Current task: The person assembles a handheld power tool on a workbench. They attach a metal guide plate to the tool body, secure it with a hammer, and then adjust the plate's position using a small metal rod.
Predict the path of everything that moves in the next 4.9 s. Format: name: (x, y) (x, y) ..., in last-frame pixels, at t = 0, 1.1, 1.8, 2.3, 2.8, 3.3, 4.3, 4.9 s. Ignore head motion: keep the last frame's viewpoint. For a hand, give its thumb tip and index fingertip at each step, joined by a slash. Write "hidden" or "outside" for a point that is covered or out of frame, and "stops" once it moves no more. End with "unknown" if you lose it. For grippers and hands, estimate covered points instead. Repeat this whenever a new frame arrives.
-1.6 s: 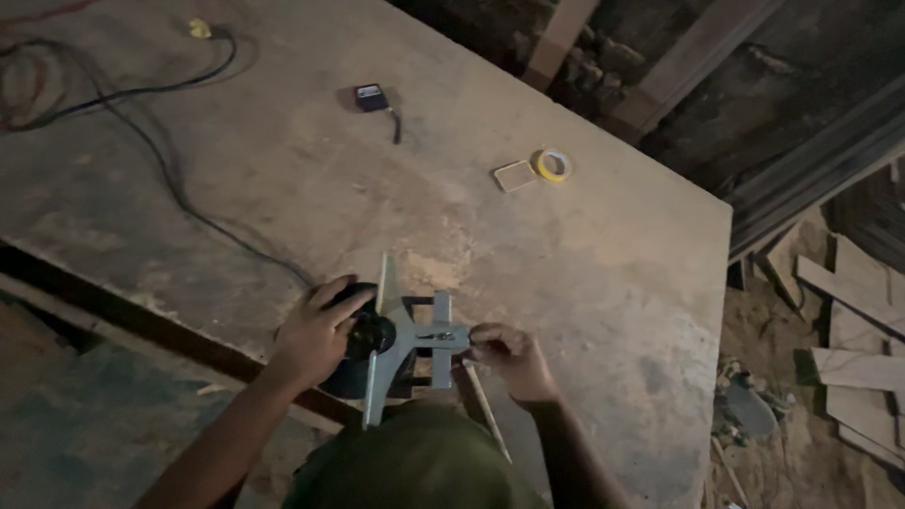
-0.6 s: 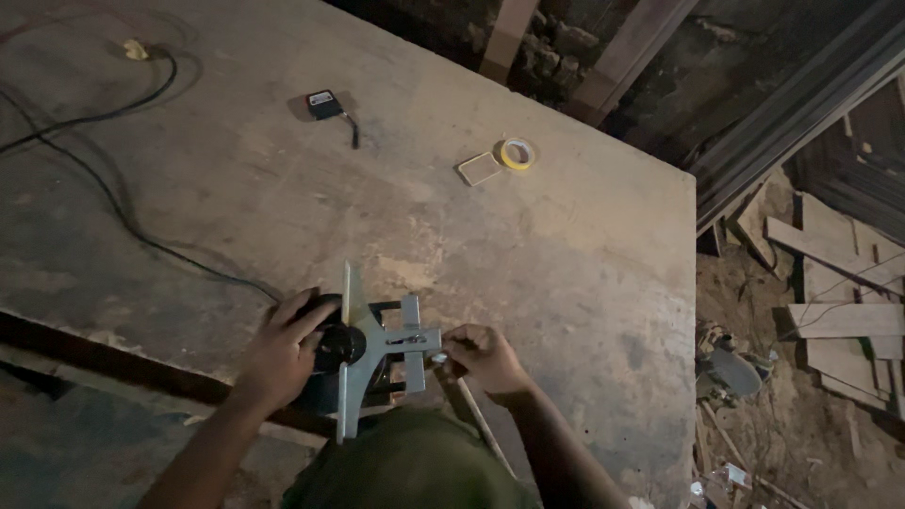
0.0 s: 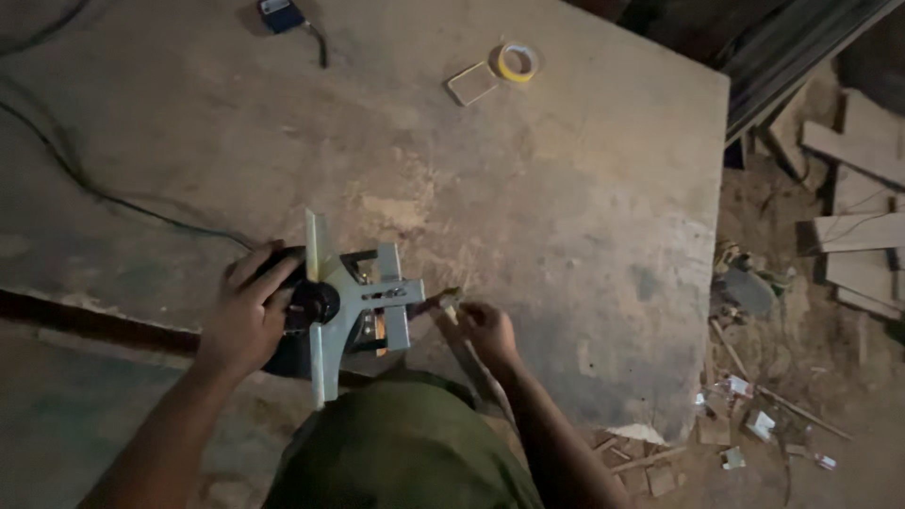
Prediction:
yellow and black power router with metal guide plate: (325, 304) (335, 306) (339, 319) (339, 317) (342, 319) (339, 318) (345, 316) (349, 310)
left hand: (288, 287)/(296, 253) (302, 299)/(300, 262) (303, 311)/(297, 272) (305, 307)/(300, 269) (305, 304)/(300, 269) (304, 305)/(301, 265) (308, 303)/(305, 263) (310, 296)/(302, 256)
right hand: (462, 312)/(464, 304) (453, 291)/(449, 269) (434, 294)/(431, 295) (434, 297)/(423, 291) (440, 293)/(437, 286) (446, 288)/(455, 282) (464, 287)/(467, 278) (466, 287)/(467, 280)

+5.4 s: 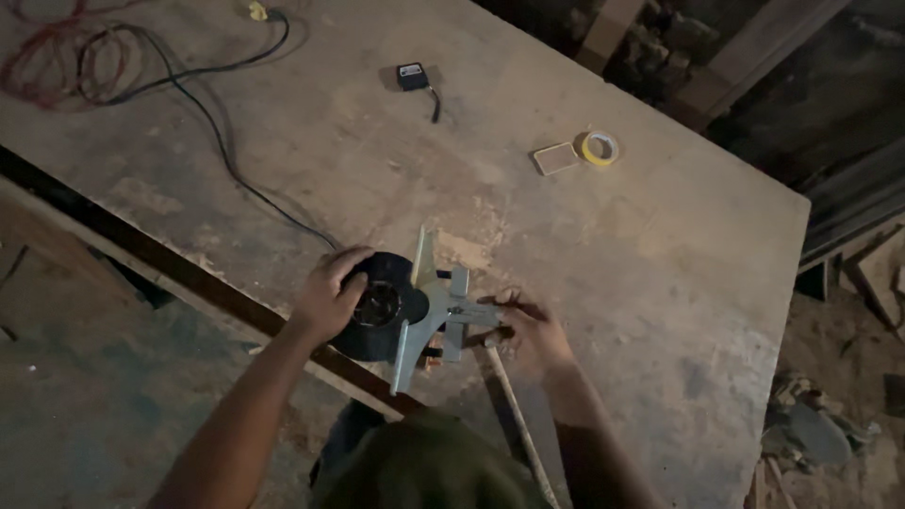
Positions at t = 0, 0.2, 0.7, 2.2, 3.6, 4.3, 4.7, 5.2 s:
yellow and black power router with metal guide plate: (393, 305) (393, 305) (390, 296) (385, 288) (380, 292) (390, 299) (383, 299) (376, 299)
left hand: (361, 273)/(365, 247) (360, 270)/(358, 241) (356, 253)/(359, 223) (343, 247)/(348, 231) (344, 253)/(356, 241) (354, 259)/(358, 246) (348, 261)/(356, 258) (342, 261)/(351, 264)
right hand: (501, 307)/(497, 299) (523, 315)/(520, 310) (463, 393)/(463, 388) (412, 405)/(419, 401) (393, 350)/(412, 340) (399, 354)/(416, 353) (384, 348)/(405, 353) (386, 351)/(401, 345)

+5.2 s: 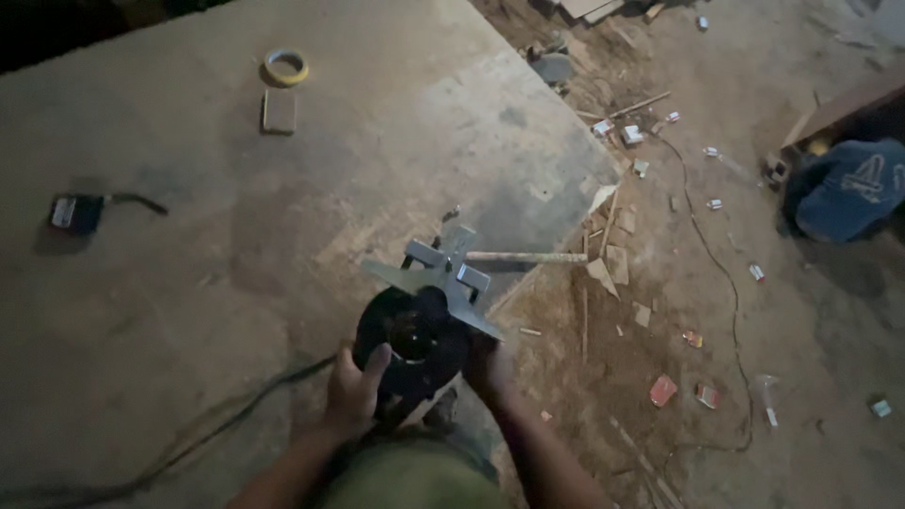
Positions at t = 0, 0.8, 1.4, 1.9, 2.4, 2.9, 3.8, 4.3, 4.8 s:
left hand: (385, 347)/(372, 345) (390, 351)/(392, 341) (366, 376)/(386, 350) (373, 370)/(385, 359) (383, 361)/(377, 354) (382, 374)/(391, 349) (373, 382)/(349, 354) (393, 333)/(337, 311) (404, 342)/(334, 351)
right hand: (458, 337)/(456, 324) (468, 338)/(464, 326) (475, 329)/(459, 336) (474, 328)/(462, 328) (470, 328)/(461, 332) (474, 328)/(464, 326) (463, 338)/(459, 327) (508, 367)/(517, 378) (475, 274)/(459, 295)

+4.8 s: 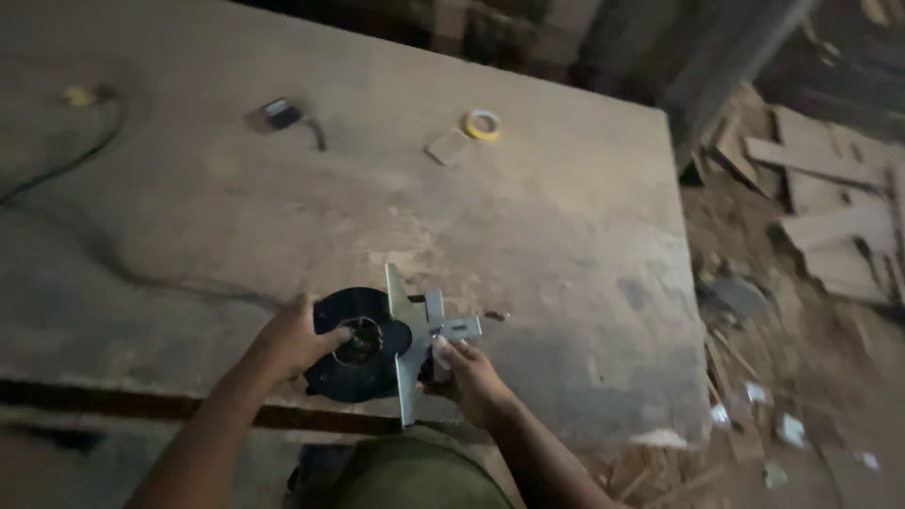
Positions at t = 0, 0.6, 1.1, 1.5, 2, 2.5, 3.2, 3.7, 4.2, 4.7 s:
yellow and black power router with metal guide plate: (373, 342) (360, 349) (352, 345) (352, 341) (350, 340) (352, 333) (356, 311) (372, 297) stops
left hand: (348, 334)/(309, 296) (339, 334)/(295, 302) (322, 333)/(295, 298) (327, 325)/(299, 294) (333, 322)/(296, 287) (328, 323)/(301, 290) (325, 289)/(302, 290) (349, 265)/(329, 267) (368, 258)/(349, 264) (353, 262)/(336, 268)
right hand: (443, 340)/(426, 348) (424, 336)/(415, 341) (408, 335)/(407, 346) (409, 334)/(406, 350) (400, 334)/(395, 345) (404, 321)/(400, 331) (472, 304)/(459, 305) (415, 300)/(411, 301) (410, 291)/(415, 296) (400, 296)/(408, 289)

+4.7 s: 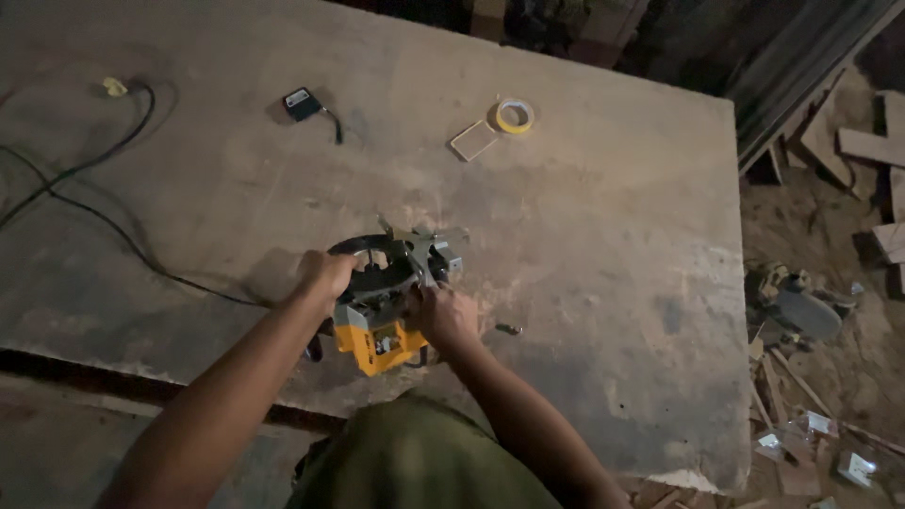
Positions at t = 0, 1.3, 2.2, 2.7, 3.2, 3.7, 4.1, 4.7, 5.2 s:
yellow and black power router with metal guide plate: (382, 297) (358, 320) (364, 319) (401, 312) (406, 316) (392, 305) (392, 331) (398, 339) (404, 330)
left hand: (360, 260)/(345, 265) (321, 302)/(314, 299) (323, 298)/(321, 282) (374, 298)/(331, 296) (384, 342)/(386, 300) (350, 340)/(391, 322) (359, 382)/(391, 362) (351, 388)/(381, 373) (352, 378)/(371, 319)
right hand: (404, 299)/(414, 291) (395, 354)/(380, 338) (383, 350)/(379, 337) (435, 355)/(449, 335) (419, 380)/(424, 326) (399, 362)/(403, 320) (403, 389)/(388, 326) (410, 409)/(399, 370) (433, 405)/(411, 351)

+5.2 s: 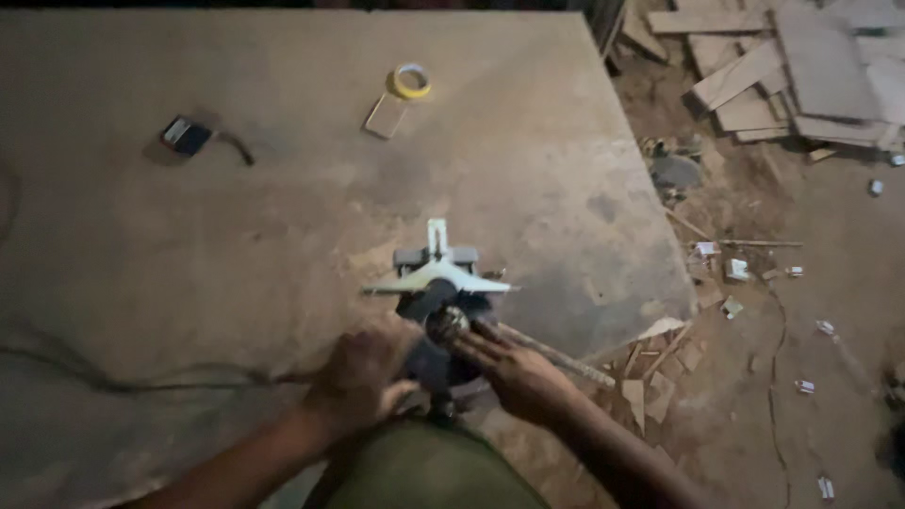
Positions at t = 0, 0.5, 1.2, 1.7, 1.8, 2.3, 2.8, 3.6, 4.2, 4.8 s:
yellow and black power router with metal guide plate: (443, 325) (436, 306) (451, 307) (470, 315) (472, 318) (475, 327) (475, 331) (426, 306) (412, 296) (423, 307)
left hand: (413, 391)/(412, 328) (419, 364)/(416, 347) (430, 343)/(450, 343) (477, 372)/(486, 365) (484, 364)/(483, 369) (480, 334)/(497, 316) (459, 343)/(462, 347) (384, 295)/(395, 300) (387, 363)/(404, 309) (388, 369)/(417, 325)
right hand: (496, 377)/(455, 341) (423, 374)/(436, 310) (439, 368)/(456, 326) (485, 365)/(492, 317) (488, 374)/(496, 319) (505, 388)/(513, 331) (504, 369)/(513, 344) (465, 298)/(460, 323) (454, 348)/(439, 304) (461, 349)/(435, 313)

